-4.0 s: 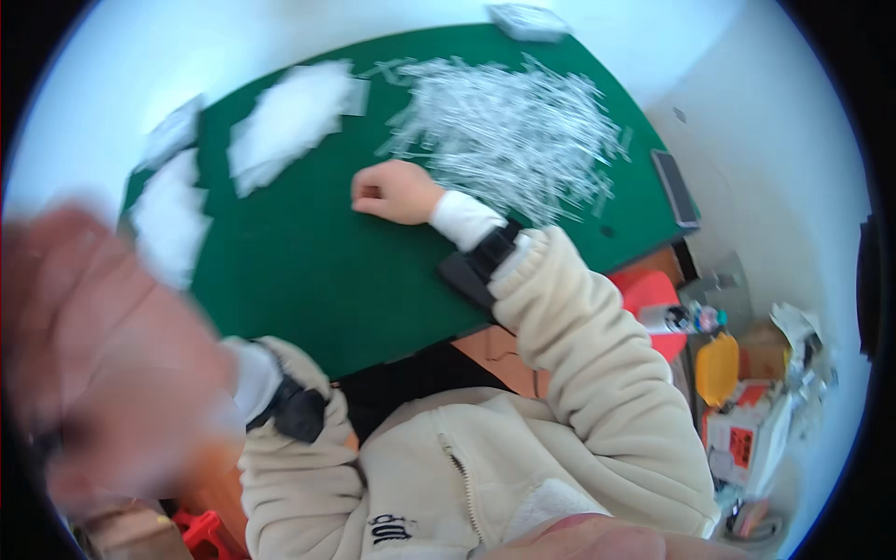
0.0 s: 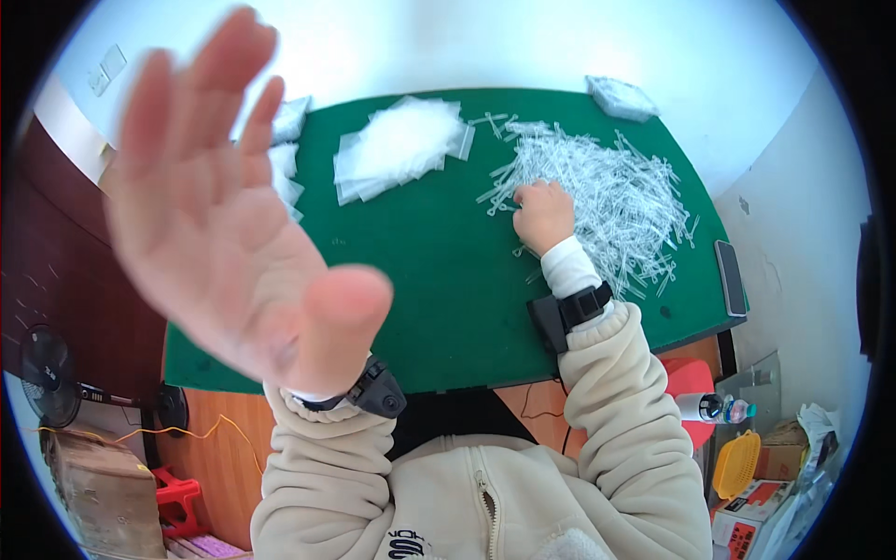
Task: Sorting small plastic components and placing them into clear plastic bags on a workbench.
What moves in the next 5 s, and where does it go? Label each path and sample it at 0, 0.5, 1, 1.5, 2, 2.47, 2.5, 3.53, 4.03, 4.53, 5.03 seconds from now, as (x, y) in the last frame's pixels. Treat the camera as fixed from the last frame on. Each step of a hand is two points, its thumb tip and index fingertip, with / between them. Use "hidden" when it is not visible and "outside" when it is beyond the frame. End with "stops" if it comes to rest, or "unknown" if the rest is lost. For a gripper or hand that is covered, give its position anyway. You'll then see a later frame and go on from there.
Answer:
bunch of clear plastic picks: hidden (462, 204) (457, 210) (456, 209) (442, 198) (440, 197) (440, 197) (435, 194) (432, 191) stops
left hand: (333, 283)/(171, 23) (455, 208)/(444, 178) (451, 206)/(455, 198) (456, 211)/(460, 214) (446, 191)/(455, 194) unknown
right hand: (524, 204)/(520, 200) (475, 209)/(477, 207) (458, 222)/(460, 219) outside outside (511, 512)/(499, 497) (502, 489)/(490, 469) (576, 218)/(586, 176) (531, 204)/(538, 183) (483, 224)/(481, 199) (488, 195)/(487, 185)

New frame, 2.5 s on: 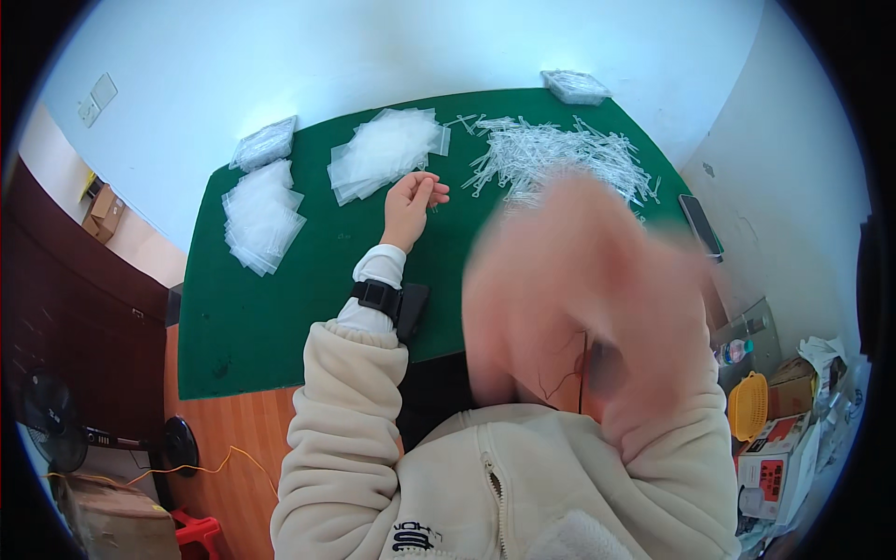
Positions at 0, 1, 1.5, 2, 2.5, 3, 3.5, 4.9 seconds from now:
bunch of clear plastic picks: (429, 189) (425, 187) (422, 185) (419, 187) (416, 188) (417, 190) (415, 191) (450, 202)
right hand: (549, 305)/(538, 271) (550, 196)/(553, 159) (509, 189)/(511, 170) (469, 210)/(465, 189) (471, 183)/(469, 174) (483, 174)/(481, 171) (465, 198)/(460, 196) (454, 194)/(452, 189)

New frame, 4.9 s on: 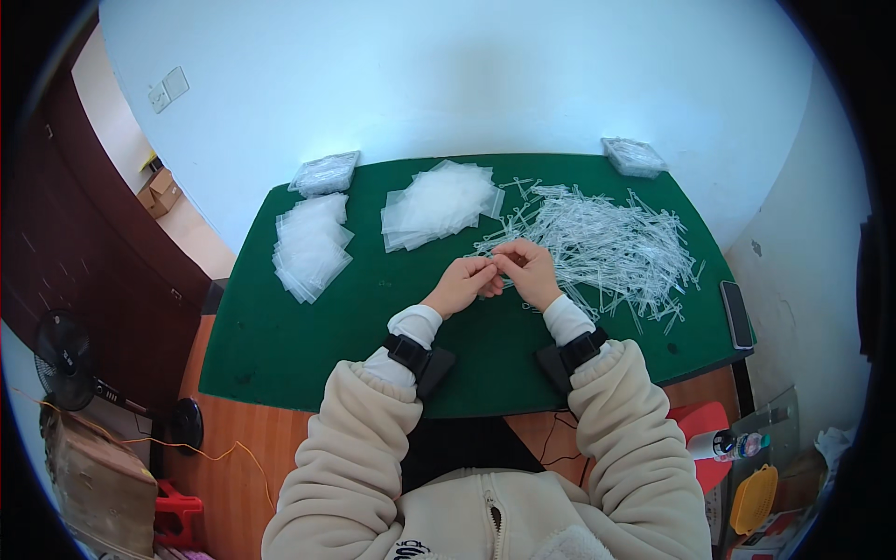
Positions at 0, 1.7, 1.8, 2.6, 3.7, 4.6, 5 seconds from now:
bunch of clear plastic picks: (493, 266) (493, 263) (493, 262) (495, 263) (501, 263) (504, 261) (448, 249)
left hand: (494, 266)/(501, 274) (494, 266)/(492, 272) (493, 265)/(493, 272) (494, 258)/(506, 272) (488, 252)/(500, 261) (506, 266)/(514, 284) (456, 249)/(466, 260)
right hand: (498, 259)/(496, 254) (507, 248)/(505, 248) (507, 248)/(506, 248) (502, 254)/(499, 251) (507, 267)/(505, 251) (509, 259)/(505, 243) (514, 239)/(509, 234)

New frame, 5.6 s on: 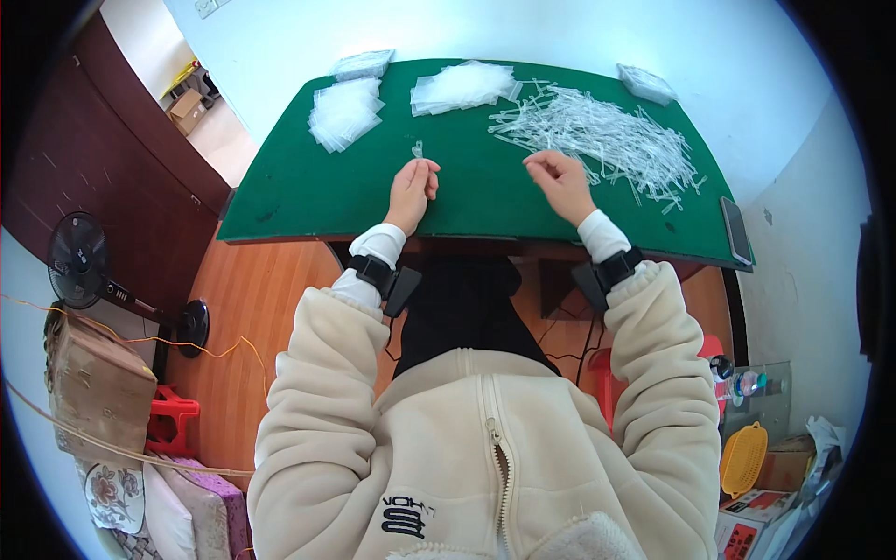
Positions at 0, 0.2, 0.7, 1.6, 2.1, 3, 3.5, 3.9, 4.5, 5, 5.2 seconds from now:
bunch of clear plastic picks: (417, 155) (417, 155) (435, 162) (488, 160) (485, 156) (464, 137) (447, 130) (494, 128) (492, 131) (507, 140) (509, 138)
left hand: (426, 162)/(438, 172) (423, 157)/(436, 168) (432, 165)/(439, 179) (487, 159)/(481, 173) (484, 153)/(481, 168) (464, 129)/(474, 138) (454, 121)/(462, 132) (496, 117)/(506, 128) (492, 125)/(502, 139) (509, 132)/(520, 147) (511, 135)/(522, 148)
right hand: (530, 167)/(528, 165) (492, 290)/(491, 289) (463, 327)/(462, 327) (437, 298)/(436, 300) (437, 324)/(435, 327) (501, 329)/(486, 321) (553, 158)/(553, 156) (533, 145)/(544, 147) (518, 125)/(515, 128) (520, 121)/(516, 118) (518, 123)/(515, 116)

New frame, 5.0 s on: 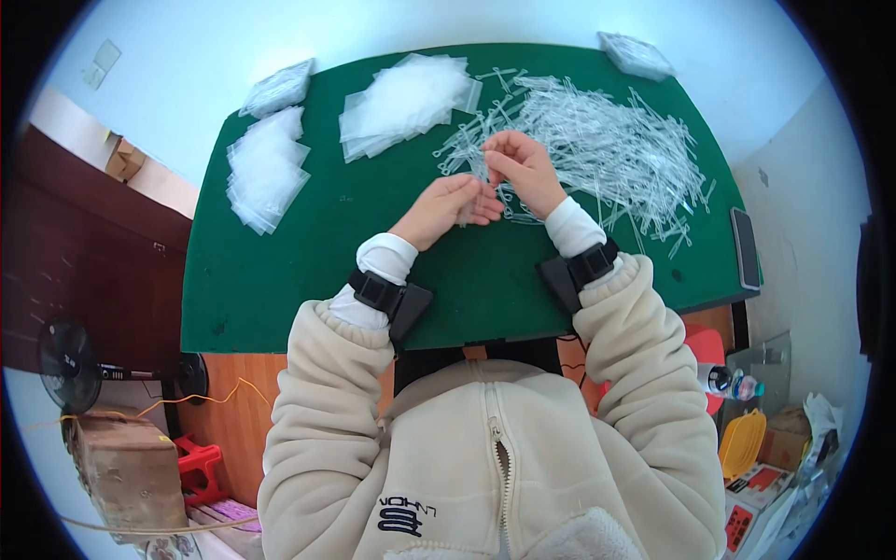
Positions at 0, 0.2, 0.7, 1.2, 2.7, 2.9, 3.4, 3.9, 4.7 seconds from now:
bunch of clear plastic picks: (473, 186) (476, 181) (476, 172) (462, 168) (465, 176) (469, 180) (472, 175) (476, 193) (444, 170)
left hand: (475, 175)/(492, 190) (477, 178)/(494, 192) (475, 173)/(491, 186) (466, 169)/(480, 182) (463, 174)/(475, 186) (468, 179)/(476, 192) (470, 177)/(483, 190) (477, 186)/(491, 197) (453, 166)/(466, 172)
right hand: (488, 156)/(482, 152) (486, 159)/(481, 148) (487, 164)/(480, 156) (490, 161)/(490, 152) (477, 196)/(473, 190) (480, 187)/(476, 172) (488, 171)/(478, 141) (489, 169)/(475, 146) (494, 185)/(495, 176)

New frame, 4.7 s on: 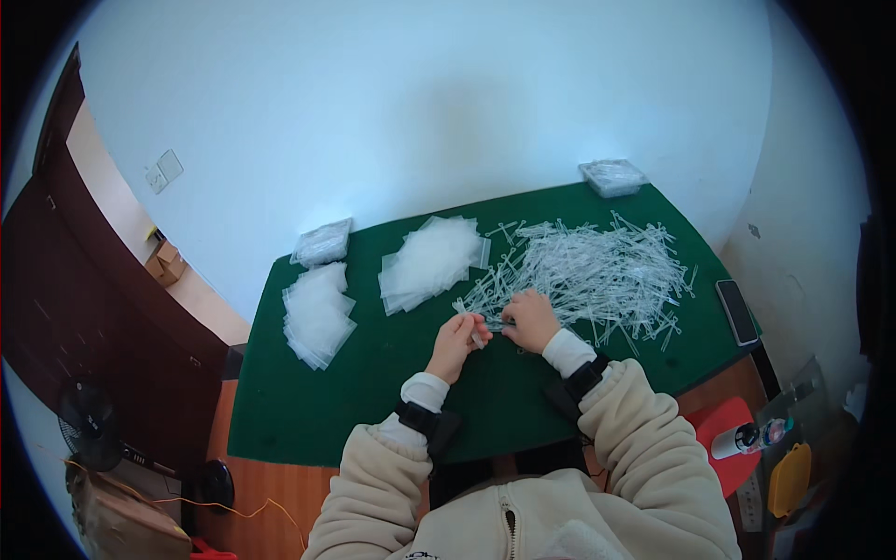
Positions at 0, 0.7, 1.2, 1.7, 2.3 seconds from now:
right hand: (506, 327)/(506, 319) (511, 311)/(508, 312) (491, 322)/(491, 318) (487, 334)/(496, 330) (490, 338)/(494, 331)

